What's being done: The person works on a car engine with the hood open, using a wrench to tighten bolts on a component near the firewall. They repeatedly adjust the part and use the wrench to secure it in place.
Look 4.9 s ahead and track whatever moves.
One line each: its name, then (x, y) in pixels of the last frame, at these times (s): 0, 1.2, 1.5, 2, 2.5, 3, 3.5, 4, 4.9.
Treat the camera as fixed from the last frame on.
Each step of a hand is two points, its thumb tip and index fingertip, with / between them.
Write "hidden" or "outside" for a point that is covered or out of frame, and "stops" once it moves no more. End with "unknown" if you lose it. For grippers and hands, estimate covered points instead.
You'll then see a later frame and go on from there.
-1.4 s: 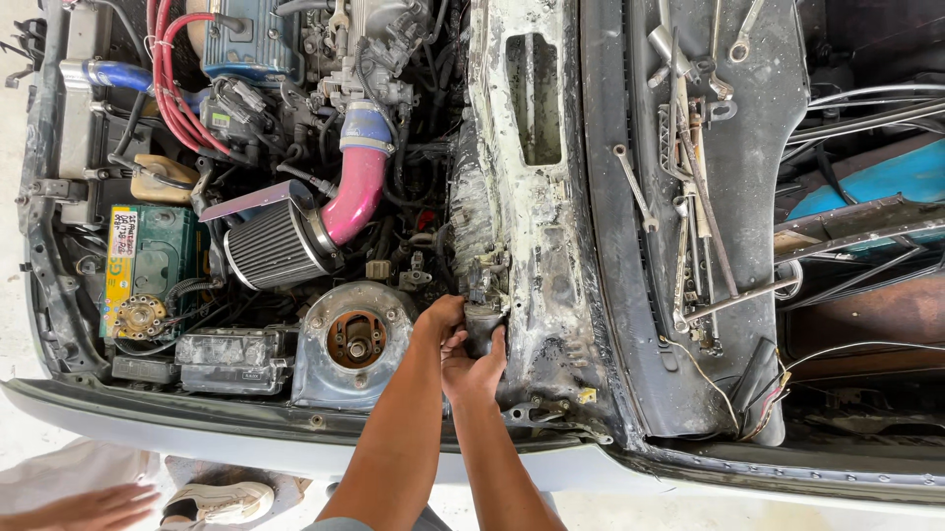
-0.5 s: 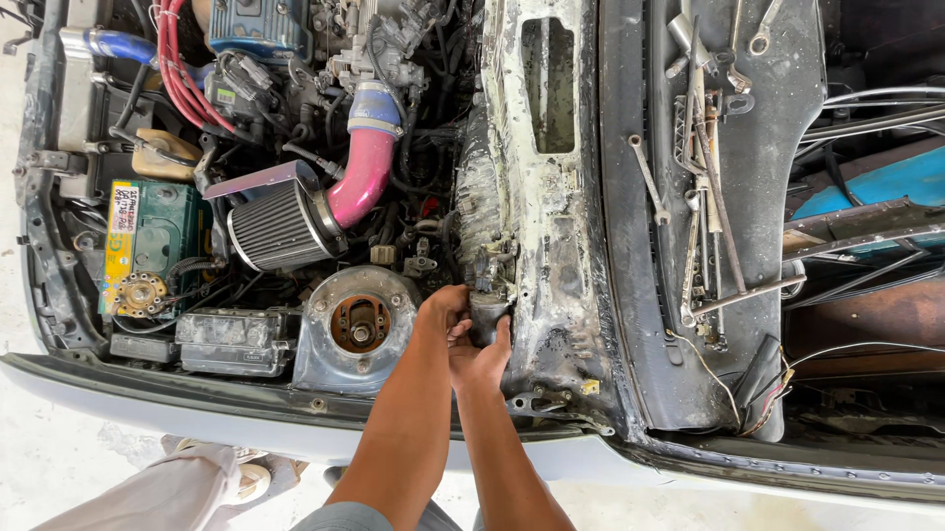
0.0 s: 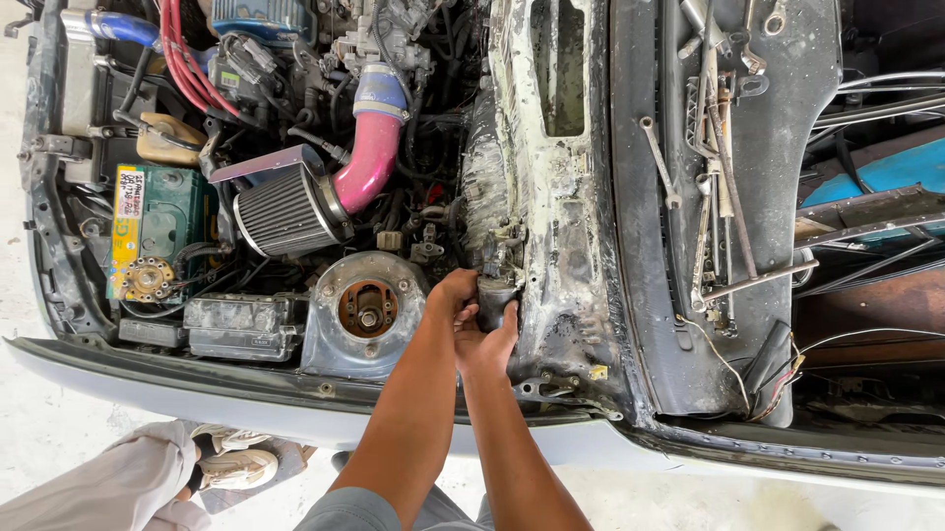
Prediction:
left hand: (482, 294)/(484, 300) (475, 316)/(474, 300) (478, 282)/(482, 299) (483, 277)/(484, 296) (469, 257)/(485, 278) (515, 252)/(483, 232) (506, 255)/(493, 237) (498, 263)/(492, 243) (496, 234)/(485, 249)
right hand: (512, 302)/(477, 305) (510, 295)/(491, 308) (512, 295)/(493, 305) (511, 296)/(489, 304) (512, 300)/(489, 303) (508, 305)/(475, 313) (480, 333)/(475, 334) (466, 319)/(510, 300) (458, 317)/(506, 289)

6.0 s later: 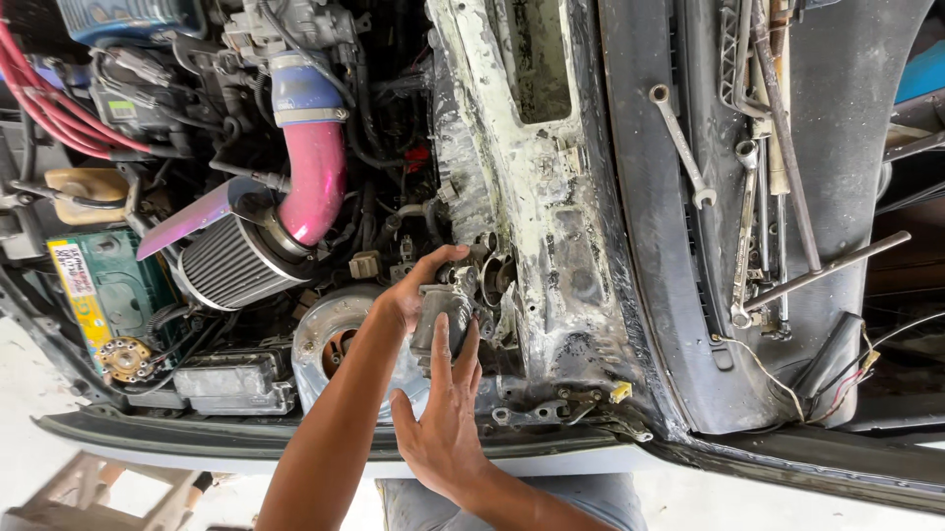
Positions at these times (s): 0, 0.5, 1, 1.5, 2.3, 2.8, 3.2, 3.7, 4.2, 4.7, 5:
dark metal wiper motor: (447, 310) (440, 309) (445, 310) (435, 300) (434, 308) (443, 314) (452, 341) (455, 341) (459, 351) (466, 343) (450, 322)
left hand: (432, 296)/(465, 254) (427, 249)/(431, 265) (449, 300)/(423, 263) (430, 282)/(439, 278) (433, 294)/(436, 285) (451, 316)/(415, 284) (467, 353)/(438, 312) (477, 370)/(438, 321) (477, 380)/(442, 338) (445, 354)/(445, 342) (429, 283)/(403, 260)
right hand: (400, 389)/(444, 317) (414, 364)/(433, 307) (450, 398)/(463, 337) (598, 413)/(603, 380) (628, 400)/(632, 368) (636, 389)/(636, 361) (645, 376)/(639, 362) (641, 364)/(635, 354) (644, 365)/(640, 355) (453, 378)/(486, 341) (432, 355)/(480, 340)

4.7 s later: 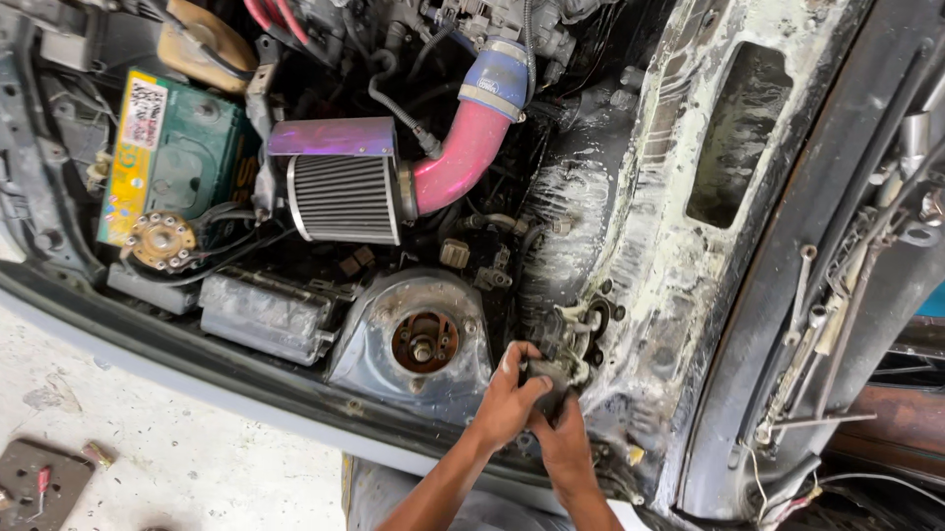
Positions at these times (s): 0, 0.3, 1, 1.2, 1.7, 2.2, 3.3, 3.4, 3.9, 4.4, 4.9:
dark metal wiper motor: (552, 372) (545, 347) (537, 332) (535, 332) (542, 352) (551, 366) (546, 360) (542, 353) (546, 338) (538, 349) (556, 359)
left hand: (547, 377)/(540, 364) (573, 313)/(518, 272) (583, 307)/(557, 292) (582, 307)/(558, 294) (584, 315)/(568, 301) (587, 321)/(564, 315) (586, 321)/(564, 307) (584, 317)/(567, 306) (588, 299)/(567, 281) (567, 370)/(525, 307) (605, 352)/(550, 316)
right hand: (528, 398)/(549, 373) (506, 368)/(544, 369) (509, 338)/(531, 347) (508, 330)/(528, 354) (502, 375)/(539, 372) (515, 405)/(550, 391) (509, 394)/(543, 378) (506, 381)/(542, 368) (504, 359)/(539, 368) (507, 379)/(538, 360) (597, 479)/(594, 439)

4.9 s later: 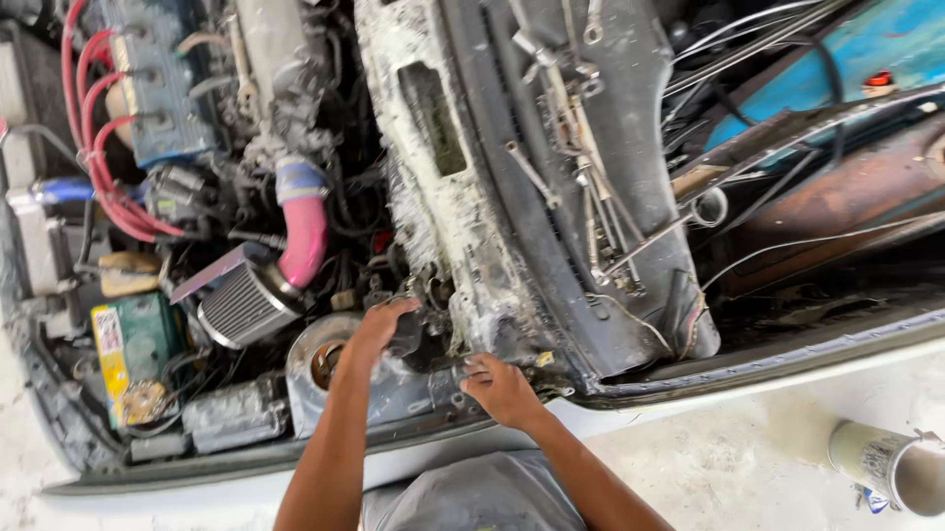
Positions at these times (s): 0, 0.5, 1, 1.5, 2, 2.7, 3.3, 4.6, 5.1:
dark metal wiper motor: (409, 324) (399, 318) (399, 309) (397, 309) (397, 303) (397, 306) (398, 307) (398, 323) (402, 295)
small combination wrench: (533, 174) (531, 181) (505, 232) (443, 303) (445, 292) (578, 194) (579, 196) hidden hidden
left hand: (420, 297)/(400, 302) (409, 303)/(387, 307) (414, 318)/(389, 298) (408, 313)/(382, 297) (406, 302)/(392, 289) (408, 302)/(374, 297) (410, 302)/(379, 300) (418, 328)/(394, 314) (412, 294)/(389, 291)
right hand: (464, 383)/(468, 362) (550, 218)/(560, 209) (507, 255)/(509, 240) (435, 335)/(441, 304) (439, 321)/(447, 287) (573, 229)/(572, 202) (575, 226)/(572, 205) outside unknown

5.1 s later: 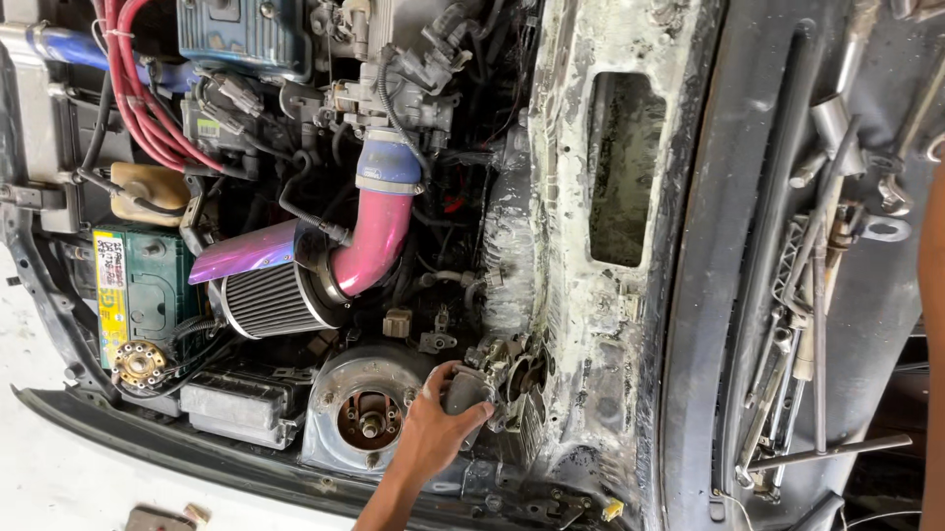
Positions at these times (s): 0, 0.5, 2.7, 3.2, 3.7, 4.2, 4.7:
dark metal wiper motor: (474, 389) (463, 416) (482, 415) (436, 408) (467, 408) (484, 434) (484, 426)
left hand: (491, 407)/(457, 363) (490, 374)/(453, 372) (475, 410)/(480, 381) (425, 417)/(447, 381) (464, 408)/(465, 371) (486, 414)/(465, 377) (485, 407)/(462, 370)

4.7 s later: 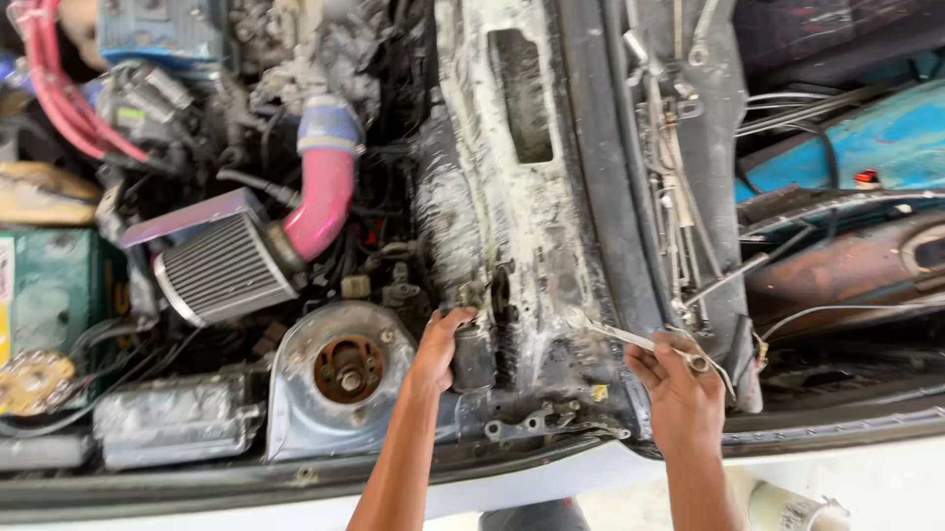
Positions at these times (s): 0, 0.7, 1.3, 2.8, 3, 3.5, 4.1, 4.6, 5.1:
dark metal wiper motor: (471, 347) (474, 333) (462, 331) (462, 333) (461, 333) (457, 327) (465, 333) (467, 345) (454, 327)
large combination wrench: (644, 342) (508, 282) (500, 306) (507, 306) (509, 307) (516, 307) (517, 308) (602, 367) (576, 421)
left hand: (471, 309)/(435, 312) (476, 314)/(459, 311) (466, 318)/(449, 316) (469, 321)/(449, 315) (469, 324)/(449, 316) (463, 321)/(446, 316) (468, 322)/(448, 319) (471, 316)/(449, 317) (460, 282)/(462, 315)
right hand: (664, 348)/(660, 342) (507, 280)/(508, 280) (499, 331)/(509, 328) (506, 319)/(530, 335) (516, 320)/(538, 337) (520, 324)/(542, 337) (516, 322)/(537, 333) (601, 374)/(587, 375) (574, 393)/(556, 404)

